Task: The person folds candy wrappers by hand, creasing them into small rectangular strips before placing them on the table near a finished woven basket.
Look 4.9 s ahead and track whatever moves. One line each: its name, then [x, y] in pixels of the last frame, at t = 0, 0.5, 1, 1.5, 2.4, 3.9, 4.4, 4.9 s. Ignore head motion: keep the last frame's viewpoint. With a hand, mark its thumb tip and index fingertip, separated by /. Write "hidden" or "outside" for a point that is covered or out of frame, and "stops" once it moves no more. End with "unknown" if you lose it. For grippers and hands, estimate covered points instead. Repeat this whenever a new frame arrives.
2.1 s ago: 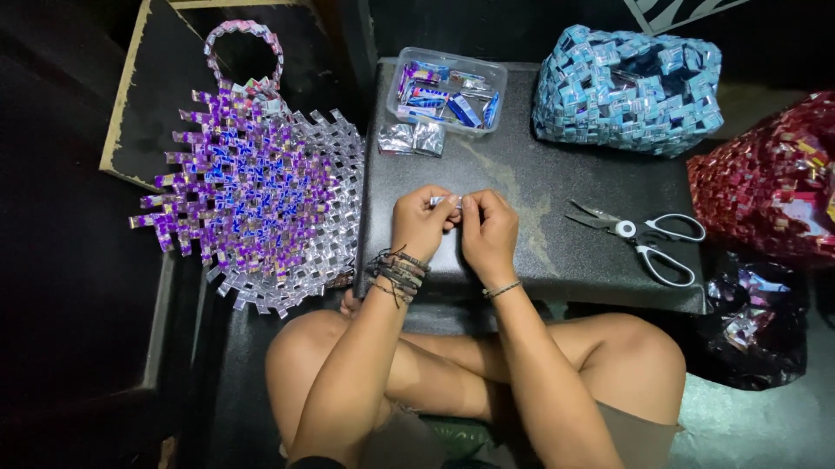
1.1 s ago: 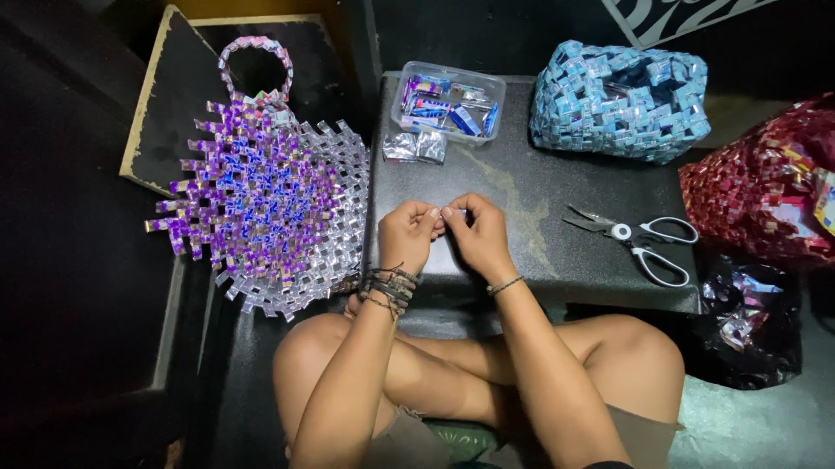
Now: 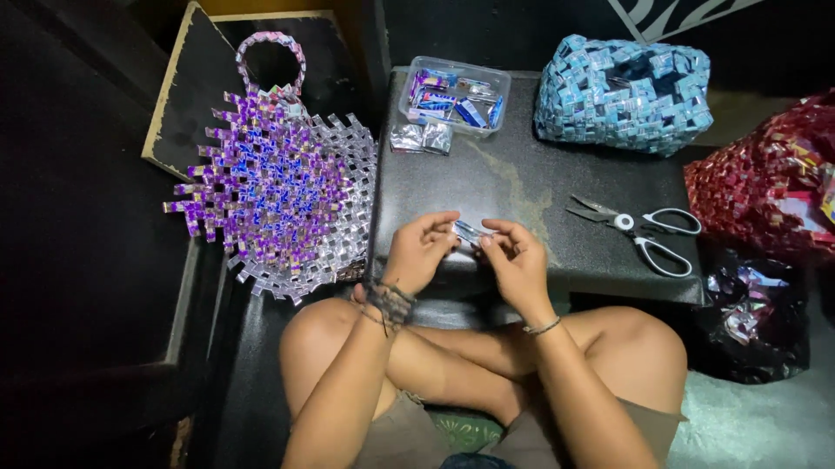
small silver foil candy wrapper: [467, 233] [470, 261] [473, 265] [474, 270] [475, 276] [468, 269] [464, 279] [472, 288]
left hand: [452, 238]/[454, 218] [459, 263]/[458, 241] [464, 262]/[460, 242] [463, 266]/[464, 248] [462, 270]/[470, 266] [455, 266]/[462, 259] [445, 270]/[457, 265] [450, 274]/[463, 273]
right hand: [484, 241]/[484, 222] [483, 271]/[486, 261] [481, 279]/[476, 265] [484, 286]/[480, 267] [480, 287]/[484, 291] [469, 275]/[474, 279] [469, 296]/[466, 293] [477, 317]/[481, 302]

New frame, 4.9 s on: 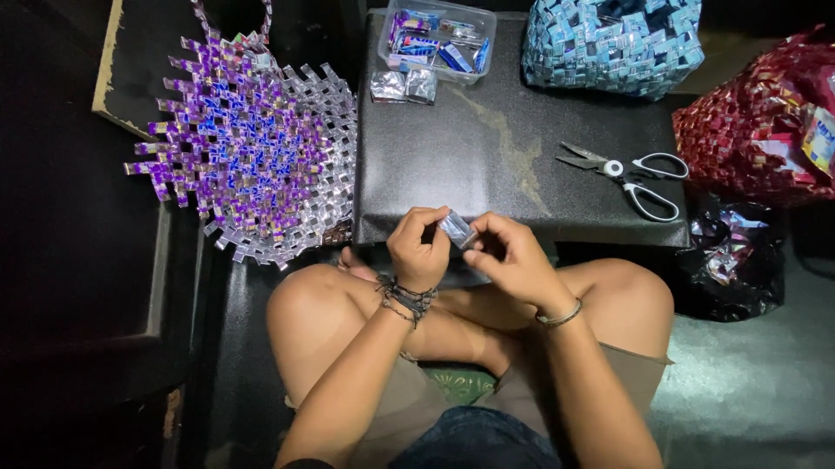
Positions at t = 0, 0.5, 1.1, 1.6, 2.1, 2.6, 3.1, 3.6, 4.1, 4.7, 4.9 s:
small silver foil candy wrapper: [458, 229] [472, 236] [486, 245] [498, 266] [494, 304] [494, 290] [499, 281] [504, 285] [515, 300] [498, 297] [507, 290]
left hand: [436, 217]/[448, 214] [448, 229]/[455, 237] [459, 236]/[472, 234] [480, 272]/[494, 261] [468, 298]/[471, 290] [475, 298]/[464, 288] [491, 281]/[493, 271] [494, 289]/[500, 275] [501, 288]/[504, 287] [498, 282]/[480, 293] [497, 270]/[481, 291]
right hand: [465, 259]/[468, 244] [477, 240]/[487, 223] [502, 243]/[507, 247] [512, 265]/[514, 267] [524, 326]/[528, 321] [521, 301]/[520, 305] [509, 300]/[505, 282] [514, 280]/[519, 270] [529, 276]/[536, 307] [516, 286]/[518, 310] [520, 277]/[526, 304]

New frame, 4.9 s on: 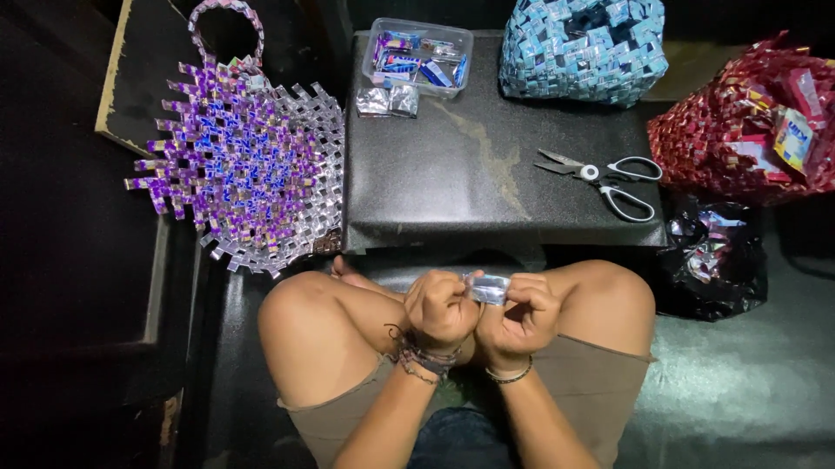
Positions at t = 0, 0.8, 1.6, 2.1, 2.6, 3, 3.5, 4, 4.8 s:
small silver foil candy wrapper: [489, 288] [488, 325] [488, 349] [481, 337] [481, 334] [489, 308] [482, 276] [474, 281] [472, 280]
left hand: [478, 269]/[465, 289] [485, 324]/[475, 316] [471, 363]/[465, 344] [463, 351]/[459, 337] [464, 343]/[453, 341] [481, 316]/[471, 320] [478, 292]/[474, 260] [463, 275]/[467, 269] [455, 274]/[457, 279]
right hand: [502, 276]/[508, 302] [488, 328]/[502, 319] [509, 371]/[510, 360] [504, 356]/[492, 342] [500, 341]/[525, 347] [494, 320]/[509, 331] [494, 278]/[513, 273] [498, 293]/[496, 278] [508, 277]/[494, 265]

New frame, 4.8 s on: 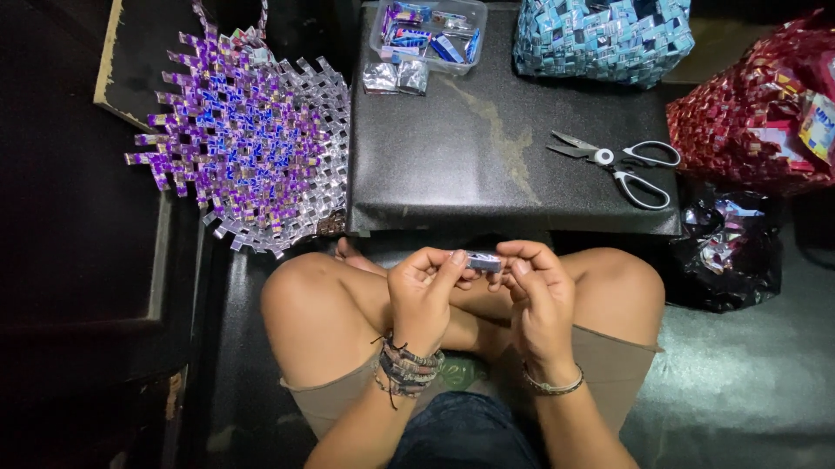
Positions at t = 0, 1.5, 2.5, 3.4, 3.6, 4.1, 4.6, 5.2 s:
small silver foil candy wrapper: [480, 262] [463, 276] [478, 286] [486, 279] [484, 276] [484, 270] [487, 263] [490, 264]
left hand: [462, 255]/[464, 260] [443, 253]/[475, 262] [469, 285]/[479, 280] [468, 279]/[469, 285] [467, 274]/[476, 270] [468, 274]/[474, 266] [473, 271]/[473, 248] [483, 269]/[487, 264]
right hand: [518, 259]/[504, 246] [478, 274]/[476, 269] [492, 290]/[487, 287] [505, 266]/[492, 285] [501, 272]/[489, 270] [497, 271]/[493, 254] [488, 272]/[491, 259] [495, 270]/[493, 261]

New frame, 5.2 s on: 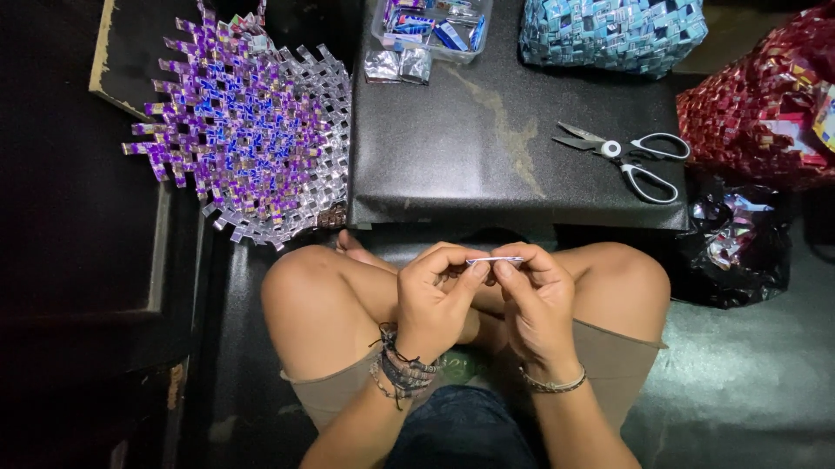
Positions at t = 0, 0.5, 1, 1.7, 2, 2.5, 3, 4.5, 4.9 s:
small silver foil candy wrapper: [494, 259] [488, 252] [490, 247] [487, 255] [491, 261] [496, 278] [498, 284] [481, 259] [490, 249]
left hand: [488, 264]/[492, 259] [465, 246]/[477, 248] [472, 256]/[479, 245] [483, 264]/[479, 245] [477, 268]/[482, 265] [489, 284]/[494, 276] [484, 281]/[481, 285] [483, 274]/[481, 280] [477, 267]/[482, 276]
right hand: [499, 265]/[498, 256] [510, 250]/[499, 243] [529, 249]/[509, 227] [509, 261]/[512, 239] [501, 273]/[506, 256] [512, 274]/[502, 264] [513, 289]/[513, 296] [487, 258]/[487, 258] [481, 254]/[485, 259]

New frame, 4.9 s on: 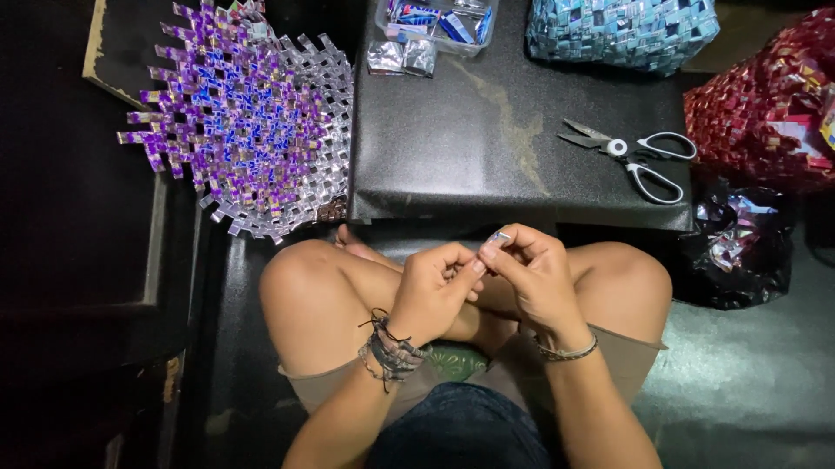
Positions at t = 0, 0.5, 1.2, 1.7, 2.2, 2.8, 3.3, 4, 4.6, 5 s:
small silver foil candy wrapper: [492, 246] [492, 255] [492, 254] [493, 242] [489, 241] [481, 234] [472, 232] [476, 195] [535, 111] hidden
left hand: [479, 264]/[484, 274] [486, 267]/[493, 282] [484, 263]/[489, 281] [479, 259]/[485, 266] [476, 249]/[483, 251] [466, 245]/[470, 252] [474, 237]/[476, 224] [457, 191]/[464, 190] [411, 112]/[419, 109] [401, 100]/[412, 98]
right hand: [483, 252]/[487, 256] [510, 225]/[501, 264] [499, 228]/[490, 259] [542, 203]/[487, 225] [490, 229]/[489, 248] [515, 216]/[491, 213] [486, 227]/[486, 213] [490, 199]/[488, 195] [551, 126]/[551, 118] outside

